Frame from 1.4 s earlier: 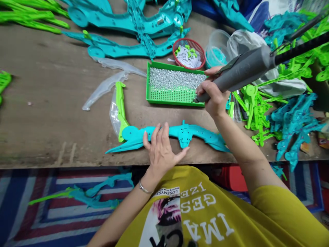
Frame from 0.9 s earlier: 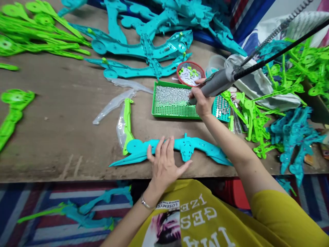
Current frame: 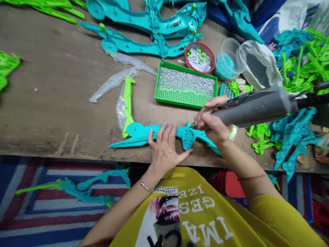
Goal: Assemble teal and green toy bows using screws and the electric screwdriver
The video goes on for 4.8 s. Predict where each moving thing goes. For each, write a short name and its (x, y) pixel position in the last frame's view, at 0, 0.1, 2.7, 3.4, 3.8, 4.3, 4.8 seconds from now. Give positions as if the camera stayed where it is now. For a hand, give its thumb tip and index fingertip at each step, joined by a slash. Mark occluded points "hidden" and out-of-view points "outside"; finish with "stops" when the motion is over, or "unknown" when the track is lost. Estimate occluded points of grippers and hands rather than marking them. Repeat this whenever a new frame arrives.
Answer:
grey electric screwdriver: (244, 111) (241, 113) hidden (231, 71) (230, 66) (208, 111) (205, 89)
left hand: (191, 148)/(177, 124) (191, 148)/(177, 125) (189, 146)/(179, 126) (189, 152)/(194, 144) (188, 151)/(195, 144) (187, 150)/(193, 145) (185, 149)/(191, 147)
right hand: (205, 115)/(209, 105) (200, 120)/(205, 111) unknown

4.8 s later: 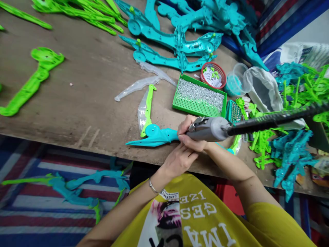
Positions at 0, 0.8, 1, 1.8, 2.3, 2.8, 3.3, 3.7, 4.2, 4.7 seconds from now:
teal and green toy bow: (194, 139) (198, 138) (198, 138) (192, 138) (198, 137) (198, 138) (198, 138) (187, 139) (187, 139) (198, 141)
grey electric screwdriver: (225, 102) (222, 82) (221, 82) (192, 120) (220, 101) (216, 80) (223, 76) (170, 111) (156, 110) (232, 107)
left hand: (195, 154)/(200, 153) (196, 154)/(202, 151) (196, 155)/(202, 151) (195, 155)/(200, 154) (196, 155)/(201, 152) (196, 155)/(202, 151) (197, 155)/(203, 150) (196, 156)/(202, 154) (197, 156)/(200, 155) (196, 157)/(204, 146)

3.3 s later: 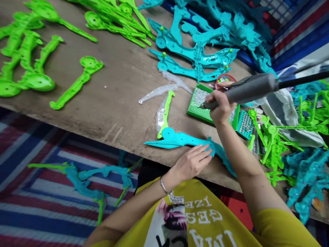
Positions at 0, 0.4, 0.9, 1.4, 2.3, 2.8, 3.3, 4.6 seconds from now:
teal and green toy bow: (209, 145) (198, 144) (198, 144) (209, 148) (224, 146) (225, 150) (213, 156) (205, 162)
grey electric screwdriver: (243, 91) (198, 119) (187, 116) (249, 119) (256, 120) stops
left hand: (207, 161)/(213, 157) (206, 162)/(212, 161) (206, 162)/(210, 162) (206, 163)/(215, 153) (215, 156)/(222, 135) (171, 133)/(175, 121) (167, 151)/(175, 139) (219, 171)/(213, 163)
right hand: (214, 90)/(214, 97) (168, 127)/(171, 119) (159, 132)/(166, 128) (222, 123)/(225, 115) (254, 173)/(256, 170) (256, 177)/(264, 176) (239, 183)/(243, 185) (222, 174)/(219, 165)

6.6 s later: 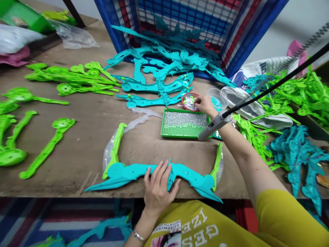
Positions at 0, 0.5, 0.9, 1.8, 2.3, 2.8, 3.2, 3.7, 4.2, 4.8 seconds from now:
teal and green toy bow: (170, 172) (171, 173) (170, 172) (171, 172) (171, 175) (171, 175) (171, 175) (174, 172) (177, 206) (176, 217)
cloth-wrapped hammer: (234, 125) (234, 125) (234, 125) (234, 125) (234, 125) (235, 124) (235, 127) (239, 120) (259, 176) (259, 227)
small white plastic peg: (195, 102) (196, 131) (196, 165) (186, 171) (186, 171) (186, 171) (186, 171) (188, 173) (193, 205) (195, 208)
left hand: (176, 177)/(173, 165) (178, 178)/(173, 164) (178, 179)/(173, 164) (177, 178)/(174, 163) (189, 200)/(185, 191) (197, 193)/(190, 183) (198, 191)/(191, 182) (183, 177)/(189, 162) (185, 204)/(184, 201) (187, 209)/(184, 206)
right hand: (196, 105)/(193, 104) (200, 107)/(200, 109) (201, 167)/(199, 169) (196, 179)/(191, 180) (242, 135)/(239, 130) (241, 130)/(240, 123) (246, 131)/(243, 128) (240, 129)/(242, 127) (266, 200)/(261, 196) (263, 240)/(255, 227)

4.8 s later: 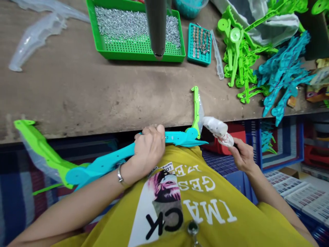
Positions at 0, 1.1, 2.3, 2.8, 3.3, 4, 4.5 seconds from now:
teal and green toy bow: (147, 143) (172, 138) (176, 147) (157, 135) (133, 126) (84, 93) (60, 88)
cloth-wrapped hammer: (223, 136) hidden (121, 105) hidden hidden (205, 17) (205, 17)
small white plastic peg: (173, 138) hidden hidden hidden hidden (149, 114) (142, 114)
left hand: (158, 136)/(157, 135) (183, 134)/(184, 134) (188, 144)/(188, 142) (173, 135)/(174, 137) (162, 124)/(165, 125) (124, 99)/(134, 95) (162, 122)/(153, 114)

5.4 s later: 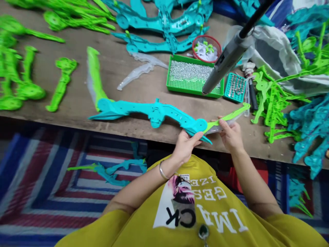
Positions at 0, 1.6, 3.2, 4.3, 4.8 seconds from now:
teal and green toy bow: (157, 113) (184, 144) hidden hidden hidden
teal bow body half: (325, 143) (325, 143) (325, 143) outside outside
left hand: (204, 133)/(199, 129) (154, 124)/(157, 131) unknown
right hand: (218, 120)/(218, 119) (125, 101)/(127, 90) (236, 123)/(234, 118) outside outside

